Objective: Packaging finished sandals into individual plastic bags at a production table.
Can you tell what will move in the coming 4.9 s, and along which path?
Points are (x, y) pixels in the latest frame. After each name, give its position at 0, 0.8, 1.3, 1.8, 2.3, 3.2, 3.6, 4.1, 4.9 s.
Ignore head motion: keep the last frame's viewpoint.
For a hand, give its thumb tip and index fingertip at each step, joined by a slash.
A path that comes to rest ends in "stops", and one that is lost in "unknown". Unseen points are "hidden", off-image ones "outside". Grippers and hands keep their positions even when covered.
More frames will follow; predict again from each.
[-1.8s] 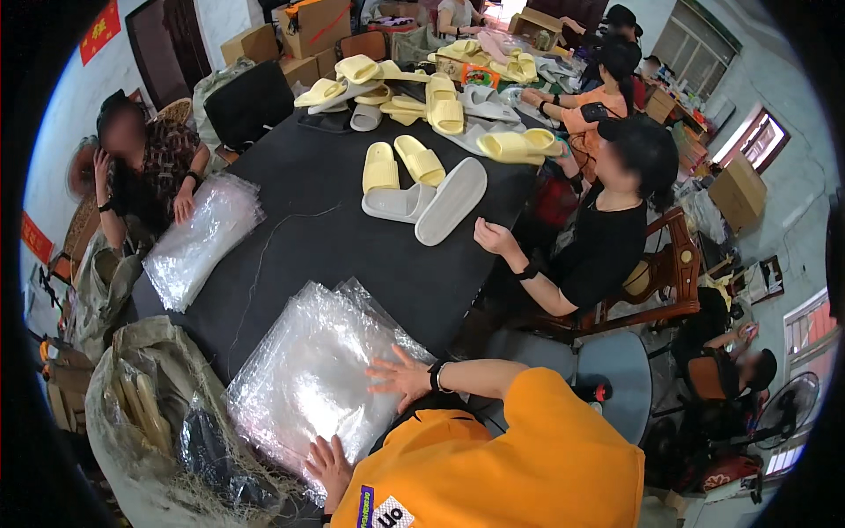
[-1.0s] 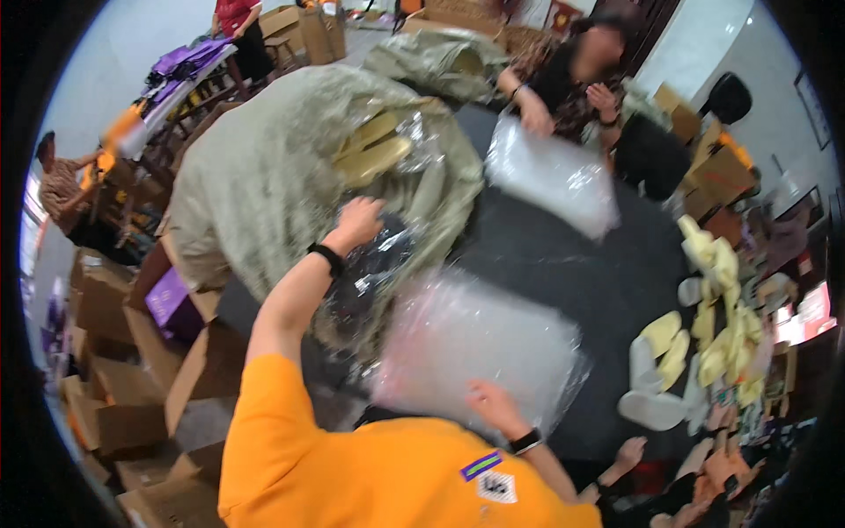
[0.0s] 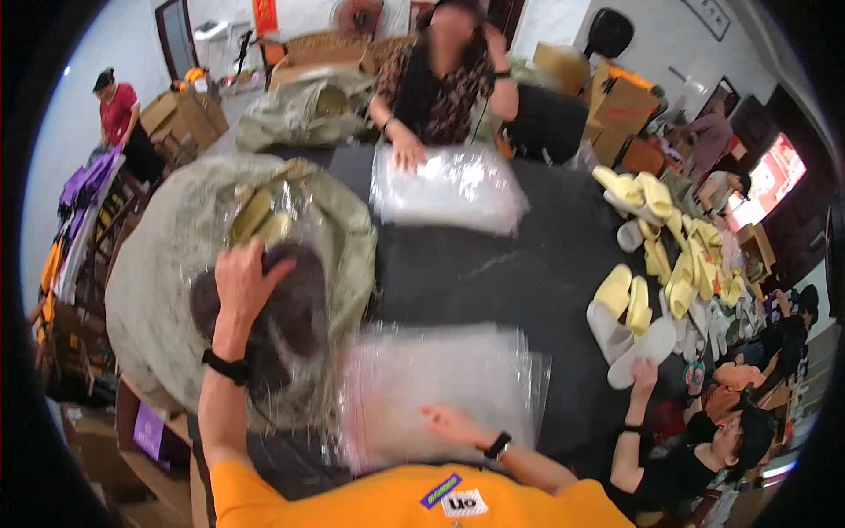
pair of black sandals: (268, 310) (440, 364) (450, 373) (453, 411) (443, 404) (406, 404) (401, 407) (401, 409) (366, 410)
clear plastic bag: (268, 317) (433, 354) (451, 370) (448, 413) (443, 411) (431, 398) (427, 404) (437, 410) (430, 402)
left hand: (294, 269)/(265, 260) (382, 323)/(361, 296) (377, 336)/(377, 342) (424, 456)/(437, 430) (435, 414)/(440, 398) (392, 414)/(395, 394) (369, 423)/(359, 411) (395, 411)/(398, 393) (342, 418)/(342, 403)
right hand: (427, 426)/(421, 409) (466, 398)/(466, 395) (489, 381)/(495, 375) (511, 400)/(518, 386) (522, 391)/(521, 381) (517, 435)/(521, 427) (473, 425)/(475, 400) (448, 451)/(439, 429) (472, 400)/(478, 375)

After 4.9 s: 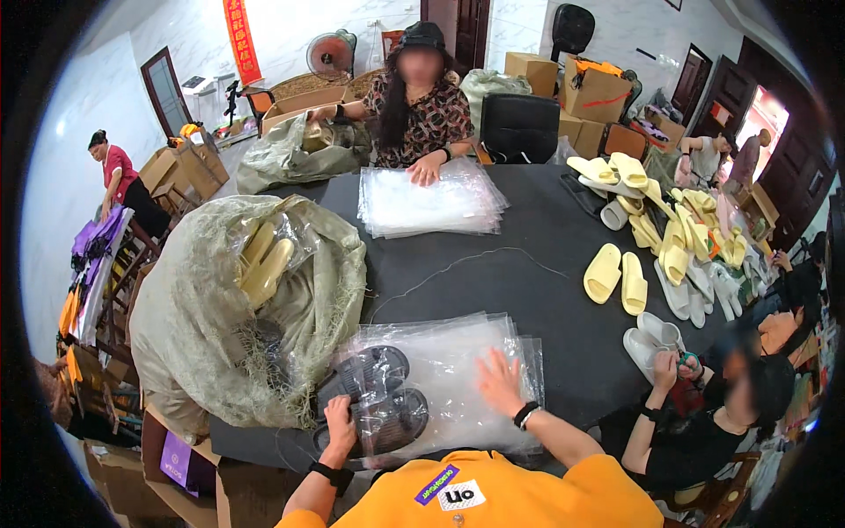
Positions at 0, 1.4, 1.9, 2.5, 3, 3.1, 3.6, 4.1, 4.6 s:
pair of black sandals: (372, 401) (430, 365) (421, 389) (386, 397) (384, 395) (393, 387) (433, 392) (479, 398) (548, 317)
left hand: (353, 414)/(352, 400) (426, 368)/(427, 364) (408, 393)/(411, 387) (382, 415)/(375, 392) (376, 404)/(375, 397) (388, 407)/(387, 398) (425, 413)/(427, 404) (481, 410)/(494, 403) (490, 372)/(496, 353)
right hand: (474, 387)/(477, 362) (482, 453)/(476, 431) (484, 452)/(477, 427) (483, 446)/(479, 422) (494, 436)/(494, 418) (496, 437)/(491, 426) (500, 416)/(514, 385) (548, 415)/(559, 378) (607, 354)/(612, 345)

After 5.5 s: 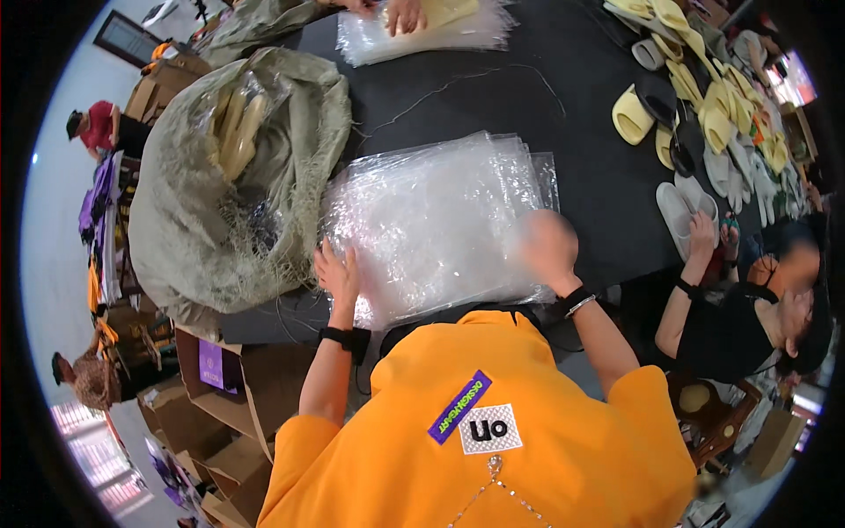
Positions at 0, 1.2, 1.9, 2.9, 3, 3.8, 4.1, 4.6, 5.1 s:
pair of yellow sandals: (235, 129) (235, 129) (235, 129) (240, 129) (245, 130) (394, 107) (467, 217) (462, 219) (452, 205)
clear plastic bag: (240, 120) (240, 120) (240, 120) (246, 117) (250, 120) (388, 108) (448, 220) (440, 228) (435, 224)
left hand: (354, 249)/(329, 235) (360, 253)/(333, 234) (305, 203)/(305, 184) (281, 136)/(280, 122) (283, 136)/(278, 123) (349, 173)/(324, 126) (375, 262)/(381, 249) (372, 256)/(352, 239) (353, 269)/(355, 266)
right hand: (527, 245)/(533, 218) (505, 269)/(517, 222) (537, 267)/(548, 232) (558, 224)/(565, 219) (536, 206)/(544, 199) (451, 171)/(428, 166) (535, 224)/(553, 217) (525, 252)/(531, 237) (548, 248)/(552, 235)

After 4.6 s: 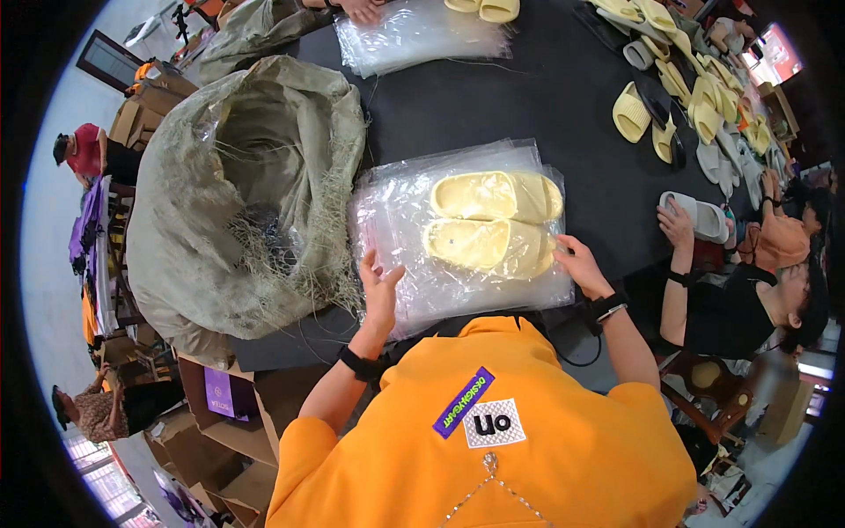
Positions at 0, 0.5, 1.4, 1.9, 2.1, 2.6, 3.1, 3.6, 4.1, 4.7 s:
pair of yellow sandals: (494, 223) (493, 210) (485, 227) (487, 224) (474, 224) (453, 244) (296, 236) (480, 234) (410, 155) (433, 240)
clear plastic bag: (473, 234) (475, 229) (472, 241) (472, 233) (460, 235) (456, 250) (480, 231) (457, 233) (464, 242) (460, 235)
left hand: (403, 267)/(377, 252) (392, 282)/(394, 278) (418, 261)/(427, 232) (462, 243)/(474, 214) (452, 236)/(462, 219) (447, 260)/(455, 242) (282, 238)/(283, 227) (481, 227)/(479, 216) (401, 159)/(399, 151) (429, 252)/(434, 237)
right hand: (552, 250)/(553, 236) (570, 244)/(572, 232) (555, 260)/(552, 259) (536, 254)/(532, 254) (541, 259)/(536, 245) (555, 240)/(554, 252) (589, 235)/(585, 243) (536, 275)/(538, 266) (543, 278)/(544, 261) (553, 276)/(552, 254)

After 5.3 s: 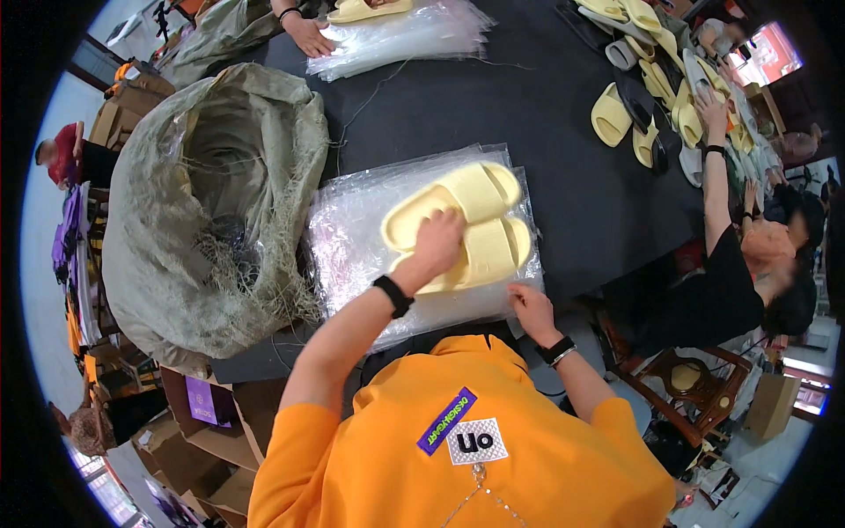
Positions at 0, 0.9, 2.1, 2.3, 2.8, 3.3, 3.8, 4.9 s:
pair of yellow sandals: (457, 228) (452, 248) (560, 147) (660, 111) (628, 106) stops
left hand: (451, 236)/(453, 224) (437, 266)/(448, 255) (414, 241)/(413, 208) (426, 269)/(435, 246) (273, 251)/(274, 239) (258, 230)/(244, 209) (241, 257)/(228, 219) (245, 253)/(227, 222)
right hand: (513, 296)/(513, 286) (511, 247)/(513, 217) (609, 199)/(623, 183) (633, 165)/(666, 167) (520, 267)/(517, 247) (497, 263)/(493, 245) (485, 274)/(482, 258) (460, 295)/(457, 277)

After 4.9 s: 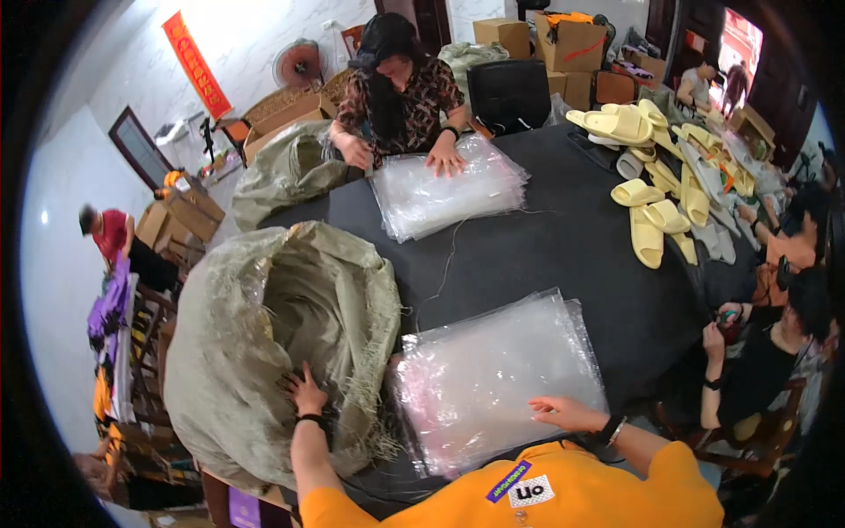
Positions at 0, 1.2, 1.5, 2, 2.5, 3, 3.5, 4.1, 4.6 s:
pair of black sandals: (314, 387) (406, 347) (484, 363) (505, 366) (494, 346) (494, 346) (490, 344) (525, 376) (527, 375)
clear plastic bag: (314, 387) (422, 343) (497, 370) (511, 368) (498, 334) (498, 334) (492, 334) (510, 377) (516, 380)
left hand: (318, 396)/(300, 365) (304, 394)/(296, 365) (407, 370)/(403, 350) (428, 402)/(417, 380) (504, 412)/(516, 394) (394, 490)/(389, 443) (438, 401)/(445, 383) (526, 376)/(510, 339) (533, 401)/(525, 374)
right hand: (535, 419)/(530, 406) (495, 388)/(494, 359) (505, 374)/(506, 349) (559, 344)/(554, 344) (534, 443)/(515, 438) (510, 419)/(500, 390) (506, 391)/(504, 390) (471, 452)/(471, 450) (580, 363)/(587, 336)

